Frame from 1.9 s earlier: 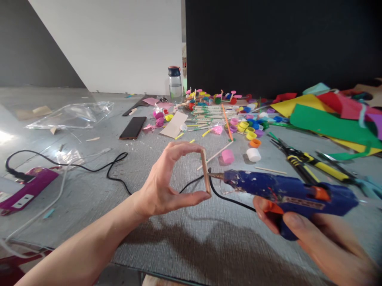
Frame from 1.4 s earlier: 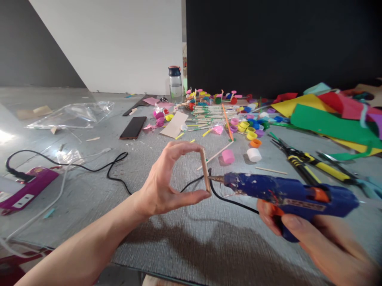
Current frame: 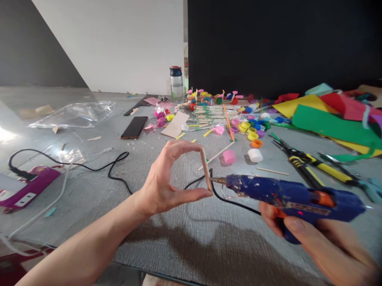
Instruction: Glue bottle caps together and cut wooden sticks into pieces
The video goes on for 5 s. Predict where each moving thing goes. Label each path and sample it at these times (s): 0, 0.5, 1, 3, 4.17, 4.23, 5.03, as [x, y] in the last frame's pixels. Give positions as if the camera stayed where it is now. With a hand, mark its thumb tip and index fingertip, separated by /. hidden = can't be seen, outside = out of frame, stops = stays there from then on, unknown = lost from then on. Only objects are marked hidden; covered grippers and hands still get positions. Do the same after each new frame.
blue hot glue gun: [294, 199] [294, 200] [293, 201] [278, 179] [152, 148] [151, 149] [164, 150]
strip of glued wooden sticks: [206, 169] [205, 168] [204, 166] [199, 161] [143, 128] [144, 127] [164, 144]
left hand: [210, 199]/[198, 148] [209, 197]/[196, 147] [208, 192]/[195, 145] [205, 186]/[184, 141] [159, 148]/[116, 109] [160, 148]/[118, 109] [178, 165]/[146, 126]
right hand: [280, 224]/[265, 211] [279, 223]/[266, 212] [280, 228]/[265, 217] [281, 187]/[260, 194] [137, 145]/[139, 145] [139, 145]/[138, 149] [183, 157]/[186, 153]

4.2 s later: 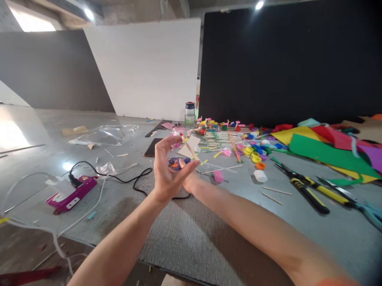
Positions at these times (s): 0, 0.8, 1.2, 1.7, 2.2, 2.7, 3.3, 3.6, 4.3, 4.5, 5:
strip of glued wooden sticks: [190, 149] [202, 160] [237, 204] [234, 192] [235, 193] [234, 193] [233, 193] [233, 193] [230, 187] [229, 189] [231, 198]
short wooden stick: hidden hidden [226, 200] [239, 183] [239, 190] [237, 192] [236, 192] [236, 192] [232, 187] [232, 188] [232, 196]
left hand: [198, 162]/[177, 138] [210, 174]/[191, 148] [248, 228]/[232, 184] [238, 216]/[230, 176] [237, 211]/[234, 177] [237, 210]/[235, 178] [237, 211]/[235, 178] [236, 211]/[235, 178] [235, 204]/[228, 172] [236, 205]/[228, 174] [226, 185]/[225, 188]
right hand: [168, 161]/[166, 165] [200, 173]/[202, 170] [234, 207]/[237, 214] [241, 193]/[246, 202] [242, 200]/[250, 210] [239, 198]/[248, 209] [237, 198]/[248, 209] [236, 197]/[247, 208] [234, 201]/[238, 211] [234, 202]/[239, 211] [239, 207]/[247, 217]

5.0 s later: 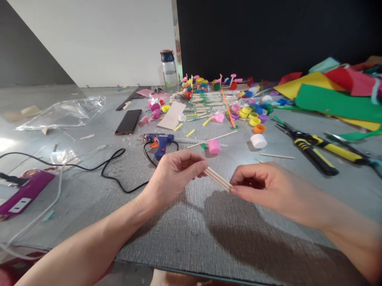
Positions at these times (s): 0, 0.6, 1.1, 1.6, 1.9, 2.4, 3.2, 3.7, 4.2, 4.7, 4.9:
strip of glued wooden sticks: [217, 179] [218, 167] [222, 169] [223, 173] [224, 179] [224, 178] [218, 177] [232, 170] [240, 173] [237, 173] [235, 172]
short wooden stick: [218, 176] [219, 163] [223, 165] [223, 170] [224, 176] [224, 176] [218, 174] [232, 168] [240, 171] [237, 171] [235, 169]
left hand: [209, 163]/[209, 167] [204, 159]/[205, 166] [204, 170]/[211, 160] [207, 173]/[209, 172] [214, 184]/[210, 185] [212, 180]/[210, 180] [210, 167]/[204, 179] [204, 161]/[189, 176] [203, 160]/[197, 168] [222, 172]/[221, 170] [220, 168]/[220, 170]
right hand: [227, 189]/[237, 199] [234, 171]/[240, 182] [236, 174]/[247, 181] [235, 173]/[243, 182] [239, 173]/[246, 182] [241, 176]/[241, 178] [222, 180]/[226, 178] [231, 167]/[234, 168] [269, 131]/[267, 138] [251, 177]/[253, 177] [249, 173]/[251, 176]

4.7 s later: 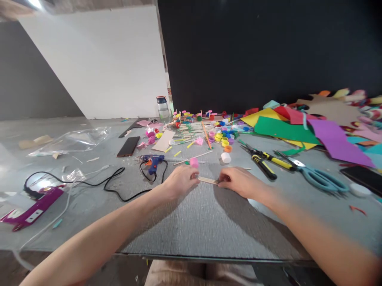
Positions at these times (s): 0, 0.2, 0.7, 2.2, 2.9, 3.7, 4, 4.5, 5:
short wooden stick: [242, 168] [242, 168] [242, 168] [228, 172] [215, 175] [211, 178] [212, 177] [207, 179] [200, 182]
short wooden stick: hidden hidden hidden hidden [215, 178] [212, 179] [212, 179] [203, 176] [204, 176]
left hand: [199, 182]/[198, 180] [197, 179]/[198, 181] [197, 181]/[199, 184] [202, 173]/[203, 174] [210, 179]/[209, 189] [209, 179]/[209, 188] [210, 179]/[212, 185] [209, 178]/[215, 184] [205, 177]/[207, 189]
right hand: [220, 185]/[221, 185] [218, 181]/[220, 184] [217, 180]/[217, 185] [233, 175]/[235, 177] [220, 175]/[221, 180] [217, 182]/[218, 194] [217, 182]/[220, 194] [221, 173]/[218, 176] [257, 163]/[268, 159]

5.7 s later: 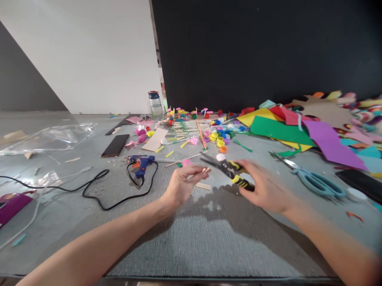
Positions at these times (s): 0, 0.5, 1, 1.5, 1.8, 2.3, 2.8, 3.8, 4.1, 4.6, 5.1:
short wooden stick: [204, 170] [197, 176] [198, 176] [202, 175] [200, 176] [202, 176] [205, 180] [207, 186] [201, 189] [201, 189] [207, 184]
short wooden stick: [208, 171] [199, 178] [200, 177] [204, 176] [203, 177] [205, 177] [207, 181] [208, 187] [205, 188] [206, 187] [209, 187]
yellow and black snips: [234, 172] [226, 180] [226, 181] [229, 180] [229, 184] [232, 180] [233, 183] [236, 188] stops
left hand: [208, 174]/[209, 175] [205, 178]/[207, 184] [204, 179]/[206, 187] [204, 177]/[208, 187] [203, 179]/[206, 192] [204, 179]/[205, 193] [211, 183]/[210, 192] [209, 188]/[216, 198] [208, 190]/[215, 199] [207, 188]/[213, 198] [209, 185]/[214, 198]
right hand: [242, 183]/[234, 163] [237, 193]/[228, 173] [236, 195]/[227, 175] [236, 192]/[229, 176] [238, 194]/[229, 176] [238, 193]/[231, 178] [242, 190]/[236, 181] [244, 198]/[234, 182] [245, 199]/[237, 181] [246, 199]/[237, 181] [242, 195]/[237, 186]

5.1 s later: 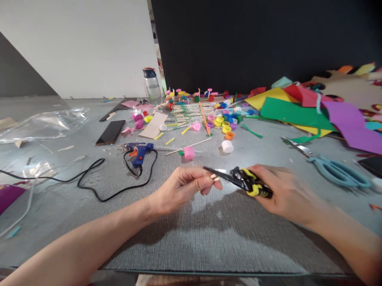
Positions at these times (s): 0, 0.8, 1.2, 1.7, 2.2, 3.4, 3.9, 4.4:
short wooden stick: [213, 176] [208, 174] [209, 172] [208, 172] [209, 173] [207, 183] [204, 175] [213, 164]
short wooden stick: [215, 180] [210, 174] [211, 175] [210, 174] [212, 174] [206, 179] [202, 172] [213, 167]
yellow and black snips: [244, 180] [245, 180] [245, 180] [245, 180] [244, 181] [244, 174] [244, 166] [246, 159]
left hand: [216, 178]/[221, 192] [212, 178]/[215, 188] [212, 178]/[217, 186] [212, 175]/[214, 188] [214, 177]/[213, 192] [215, 175]/[212, 177] [206, 163]/[202, 170] [203, 161]/[198, 165]
right hand: [251, 187]/[246, 176] [252, 186]/[246, 172] [249, 187]/[243, 170] [250, 189]/[243, 170] [249, 195]/[241, 176] [247, 184]/[242, 168] [244, 179]/[243, 163] [247, 170]/[252, 157]

